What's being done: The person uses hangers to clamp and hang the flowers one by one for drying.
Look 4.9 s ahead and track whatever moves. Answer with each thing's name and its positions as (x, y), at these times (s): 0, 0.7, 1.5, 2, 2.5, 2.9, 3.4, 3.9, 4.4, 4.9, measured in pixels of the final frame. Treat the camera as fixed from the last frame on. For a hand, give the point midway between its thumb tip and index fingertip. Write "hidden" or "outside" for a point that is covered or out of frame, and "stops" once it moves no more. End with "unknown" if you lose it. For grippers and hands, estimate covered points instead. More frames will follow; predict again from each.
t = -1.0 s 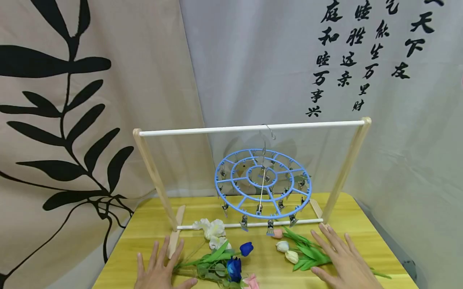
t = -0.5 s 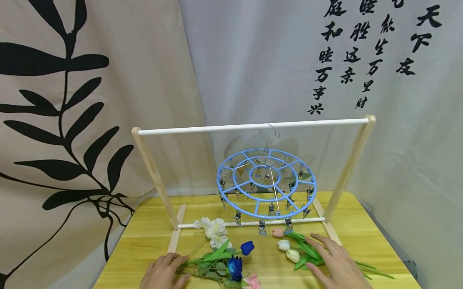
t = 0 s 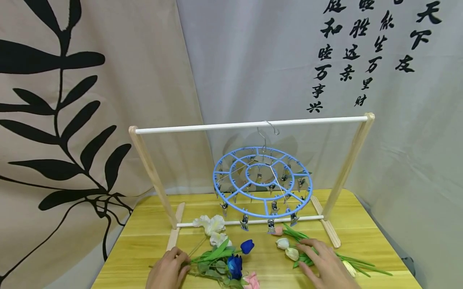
blue rose: (226, 266) (229, 264) (231, 259) (231, 260) (232, 256) (238, 252) (246, 250) (246, 255) (243, 252) (249, 257)
blue tulip: (221, 252) (225, 249) (224, 248) (226, 255) (229, 272) stops
left hand: (188, 268) (190, 265) (193, 257) (202, 250) (210, 247) (216, 245) (210, 228) (235, 244) (232, 242) (229, 239)
right hand: (292, 254) (273, 258) (239, 256) (231, 258) (234, 254) (241, 254) (250, 253) (246, 254) (245, 252) (272, 227)

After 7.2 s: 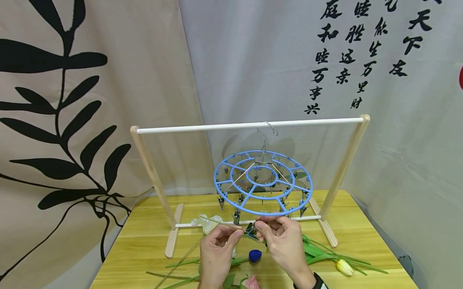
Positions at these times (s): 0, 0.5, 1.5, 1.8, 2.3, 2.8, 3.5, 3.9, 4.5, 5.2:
blue rose: (257, 239) (255, 239) (244, 237) (240, 232) (231, 221) (228, 215) (223, 212) stops
pink rose: (246, 283) (246, 283) (246, 283) (246, 283) (246, 283) (246, 283) (226, 287) (228, 288) (236, 275) (249, 254)
blue tulip: (236, 262) (236, 262) (236, 262) (236, 262) (236, 262) (236, 262) (236, 262) (236, 262) (231, 260) (232, 247)
left hand: (239, 229) (238, 229) (224, 220) (219, 214) (212, 207) (209, 202) (205, 206) (212, 221) (218, 238) (220, 261)
right hand: (254, 222) (251, 222) (254, 235) (257, 244) (245, 266) (232, 277) outside outside (237, 278) (244, 262)

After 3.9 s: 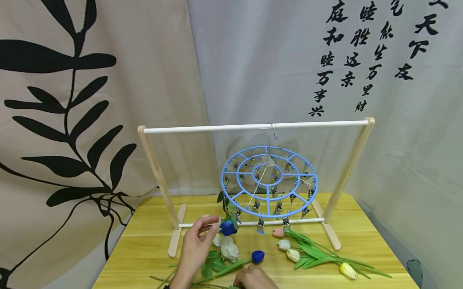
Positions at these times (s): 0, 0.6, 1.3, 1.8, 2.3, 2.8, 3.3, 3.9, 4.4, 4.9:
pink rose: (231, 287) (241, 273) (254, 252) (252, 248) (248, 251) (245, 249) (239, 249) (236, 255) (237, 260) (246, 258)
blue tulip: (232, 267) (234, 259) (235, 247) (234, 244) (234, 272) stops
left hand: (215, 221) (222, 238) (223, 261) (215, 244) (215, 238) (222, 237) (216, 234) (219, 237) (220, 237) (223, 235)
right hand: outside (240, 278) (247, 263) (248, 262) (246, 262) (244, 254) (244, 237) (242, 223) (240, 220) (243, 219)

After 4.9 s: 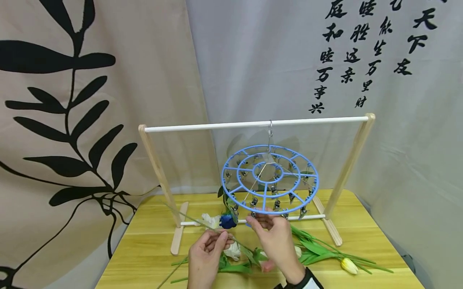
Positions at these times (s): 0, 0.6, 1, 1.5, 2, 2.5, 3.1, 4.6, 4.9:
pink rose: (251, 252) (255, 249) (256, 246) (257, 240) (256, 237) (255, 235) (253, 237) (244, 229) (245, 233)
left hand: (225, 232) (229, 227) (231, 227) (235, 226) (239, 225) (240, 225) (237, 225) (225, 215) (221, 214)

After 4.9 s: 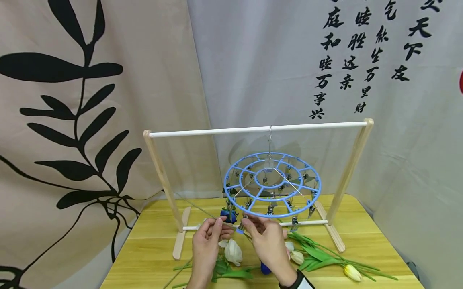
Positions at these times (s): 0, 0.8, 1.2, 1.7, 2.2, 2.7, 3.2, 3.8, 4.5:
pink rose: (247, 236) (249, 241) (249, 239) (248, 238) (245, 234) (249, 238) (247, 230) (254, 227) (245, 244)
left hand: (222, 217) (228, 223) (231, 224) (230, 223) (226, 219) (221, 213) (219, 209) (216, 206) (219, 238)
right hand: (239, 217) (240, 218) (240, 218) (240, 217) (242, 225) (257, 244) (264, 258) (262, 264) (256, 270)

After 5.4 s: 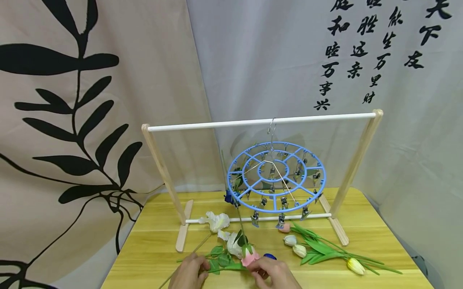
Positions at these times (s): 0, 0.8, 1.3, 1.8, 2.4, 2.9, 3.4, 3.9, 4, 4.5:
blue tulip: (236, 267) (238, 279) (243, 276) (249, 270) (249, 261) (247, 245) (247, 242) (248, 242) stops
left hand: (206, 274) (214, 279) (223, 276) (224, 269) (222, 258) (230, 251) (235, 231) stops
right hand: (247, 272) (238, 278) (243, 277) (252, 269) (258, 262) (255, 250) (249, 244) (257, 233) (260, 228) (257, 220)

